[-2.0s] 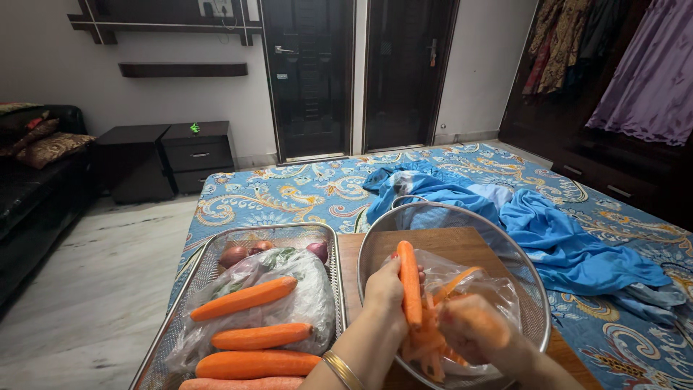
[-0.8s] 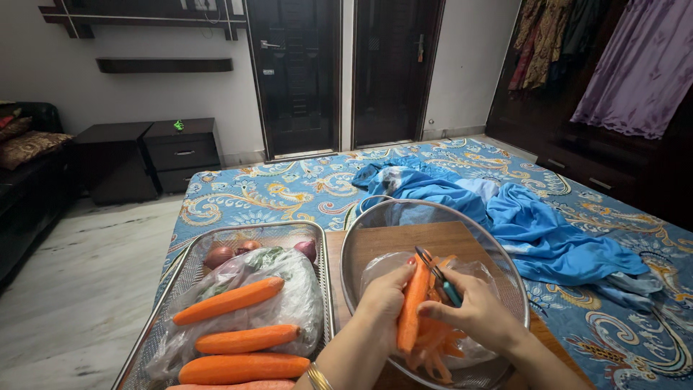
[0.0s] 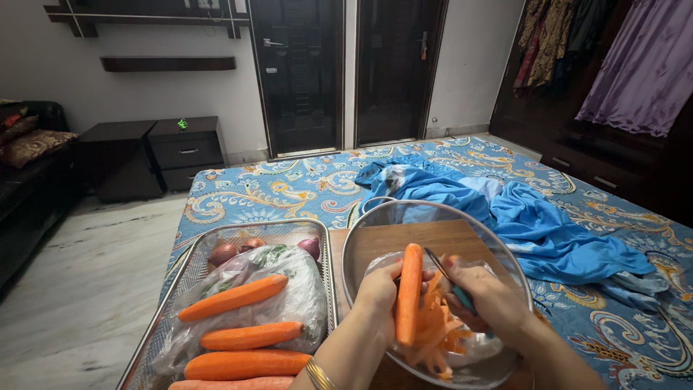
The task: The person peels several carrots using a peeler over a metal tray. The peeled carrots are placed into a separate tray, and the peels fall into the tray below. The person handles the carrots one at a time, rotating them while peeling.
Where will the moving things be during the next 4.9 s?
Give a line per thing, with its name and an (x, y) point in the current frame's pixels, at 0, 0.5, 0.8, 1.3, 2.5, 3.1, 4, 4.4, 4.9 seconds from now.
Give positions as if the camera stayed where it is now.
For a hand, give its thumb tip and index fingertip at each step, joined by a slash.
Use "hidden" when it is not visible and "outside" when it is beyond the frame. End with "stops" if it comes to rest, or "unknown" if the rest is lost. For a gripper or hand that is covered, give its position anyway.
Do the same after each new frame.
teal-handled peeler: (452, 282) (453, 253) (459, 249) (439, 272) (421, 307) (446, 252) (440, 257) (433, 268) (431, 275)
slender carrot: (409, 295) (415, 304) (415, 301) (414, 301) (396, 276) (391, 275) (252, 307) (249, 316) (249, 316)
long carrot: (233, 385) (233, 385) (233, 385) (233, 385) (233, 385) (233, 385) (233, 385) (233, 385) outside
left hand: (404, 261)/(422, 264) (412, 264)/(430, 270) (408, 260)/(431, 272) (408, 255)/(430, 261) (378, 240)/(395, 248) (368, 237)/(385, 239) (273, 298)/(271, 274) (251, 378)/(256, 361) (266, 373)/(260, 375)
right hand: (452, 259)/(464, 307) (434, 257)/(427, 257) (441, 249)/(438, 253) (418, 305)/(424, 283) (406, 327)/(405, 321) (429, 283)/(440, 253) (435, 278)/(446, 269) (431, 285)/(435, 277) (425, 293)/(438, 283)

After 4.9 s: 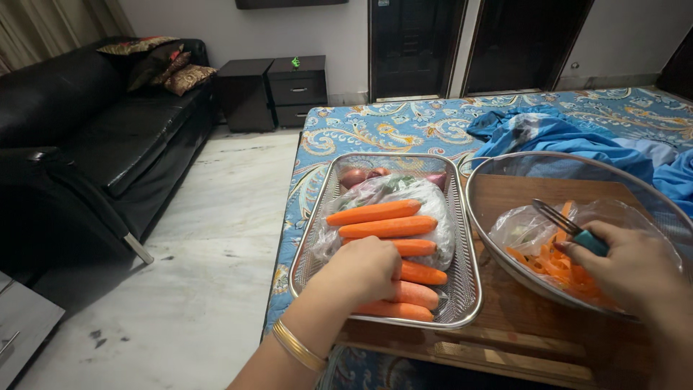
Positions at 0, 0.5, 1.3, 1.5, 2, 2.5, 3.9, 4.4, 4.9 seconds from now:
teal-handled peeler: (576, 232) (567, 237) (560, 234) (572, 225) (603, 220) (610, 202) (619, 202) stops
long carrot: (394, 292) (402, 296) (413, 276) (428, 256) (553, 205) (570, 225) (582, 223) (541, 204) (577, 218)
left hand: (395, 282)/(387, 283) (419, 284)/(424, 286) (431, 282)/(437, 258) (443, 251)/(451, 239) (535, 159)/(554, 178) (553, 192)/(573, 208) (569, 191)/(587, 211) (517, 175)/(534, 181) (559, 186)/(582, 200)
right hand: (565, 249)/(582, 242) (553, 250)/(573, 244) (542, 250)/(561, 252) (551, 240)/(565, 244) (610, 202)/(590, 220) (582, 211)/(589, 224) (580, 214)/(583, 214) (572, 237)/(558, 256) (577, 214)/(577, 205)

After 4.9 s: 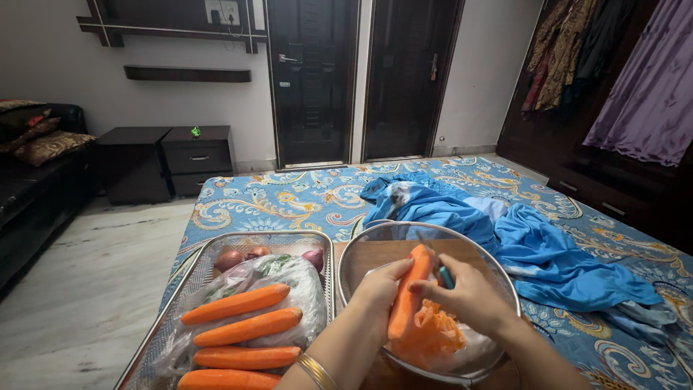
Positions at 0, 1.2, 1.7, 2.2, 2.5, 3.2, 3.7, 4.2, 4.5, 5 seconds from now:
teal-handled peeler: (442, 272) (438, 277) (442, 292) (447, 309) (450, 302) (416, 298) (434, 307) (426, 279) (410, 318) (432, 273)
long carrot: (410, 292) (407, 301) (397, 293) (397, 300) (405, 303) (393, 292) (399, 299) (403, 303) (390, 295) (406, 302)
left hand: (407, 258)/(426, 268) (405, 268)/(423, 281) (388, 261)/(403, 266) (387, 268)/(404, 272) (397, 271)/(418, 281) (386, 265)/(401, 265) (388, 262)/(408, 275) (395, 264)/(415, 273) (373, 261)/(389, 262) (398, 266)/(416, 276)
right hand: (413, 287)/(418, 275) (413, 294)/(416, 272) (405, 329)/(403, 352) (437, 276)/(436, 319) (427, 282)/(438, 310) (400, 321)/(398, 306) (412, 282)/(416, 305) (403, 292)/(405, 281) (397, 344)/(398, 336) (412, 280)/(419, 287)

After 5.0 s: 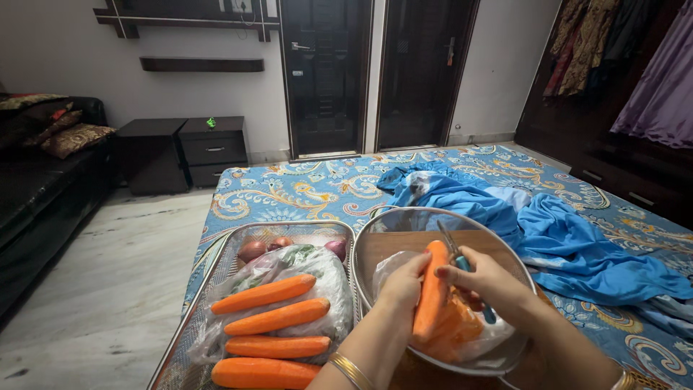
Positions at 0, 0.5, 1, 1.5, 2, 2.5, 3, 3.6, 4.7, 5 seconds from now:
teal-handled peeler: (460, 261) (449, 288) (448, 321) (464, 277) (427, 318) (459, 265) (428, 311) (457, 269) (433, 309) (462, 309)
long carrot: (432, 290) (424, 291) (419, 280) (424, 292) (409, 278) (425, 289) (403, 276) (426, 291) (407, 276) (400, 264)
left hand: (423, 254)/(442, 264) (415, 254)/(437, 259) (406, 251)/(420, 256) (424, 259)/(445, 268) (401, 252)/(415, 255) (419, 258)/(439, 268) (393, 250)/(409, 256) (420, 256)/(440, 263) (396, 246)/(410, 249) (383, 238)/(395, 236)
right hand: (440, 268)/(445, 275) (430, 313)/(429, 283) (439, 308)/(430, 311) (433, 284)/(445, 279) (400, 321)/(401, 327) (434, 272)/(442, 275) (413, 329)/(430, 328) (430, 284)/(435, 264) (425, 319)/(424, 325) (453, 274)/(470, 317)

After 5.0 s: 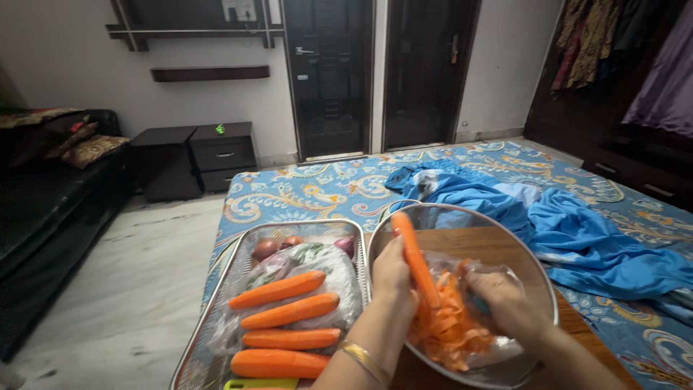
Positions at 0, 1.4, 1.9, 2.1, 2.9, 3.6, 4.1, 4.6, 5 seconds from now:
teal-handled peeler: (480, 303) (467, 281) (471, 279) (475, 274) (478, 269) (471, 283) (466, 295) (481, 260) (461, 297)
long carrot: (416, 260) (307, 292) (278, 307) stops
short carrot: hidden outside outside (313, 375) (444, 285) (436, 265) (438, 267) (453, 279) (434, 267)
left hand: (398, 235)/(410, 233) (327, 300)/(336, 256) outside/(303, 383) (329, 377)/(312, 371) (441, 264)/(455, 271) (425, 246)/(438, 243) (426, 249)/(438, 251) (444, 255)/(460, 246) (422, 247)/(431, 237)
right hand: (469, 269)/(487, 311) (448, 295)/(458, 298) (460, 293)/(466, 298) (463, 291)/(470, 291) (450, 282)/(464, 284) (456, 276)/(458, 294) (443, 304)/(441, 292) (457, 274)/(462, 270) (449, 295)/(446, 307)

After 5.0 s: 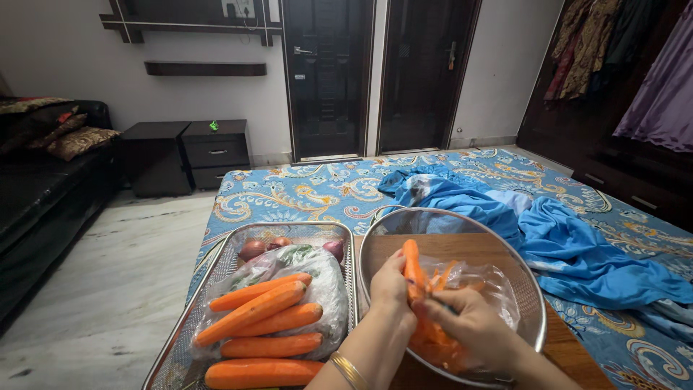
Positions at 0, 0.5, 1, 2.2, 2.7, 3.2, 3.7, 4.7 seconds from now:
teal-handled peeler: (439, 304) (446, 278) hidden (448, 278) (437, 313) (457, 267) (458, 269) (460, 273)
short carrot: (414, 273) (428, 282) (416, 280) (419, 282) (412, 278) (429, 289) (419, 284) (430, 291)
left hand: (403, 253)/(413, 242) (423, 260)/(438, 260) (407, 257)/(417, 255) (409, 259)/(426, 261) (402, 260)/(414, 255) (426, 264)/(441, 270) (410, 261)/(422, 257) (423, 265)/(439, 271)
right hand: (426, 302)/(424, 314) (428, 295)/(432, 284) (435, 289)/(437, 314) (428, 293)/(434, 288) (415, 326)/(420, 328) (431, 284)/(443, 277) (439, 301)/(432, 307) (437, 281)/(441, 286)

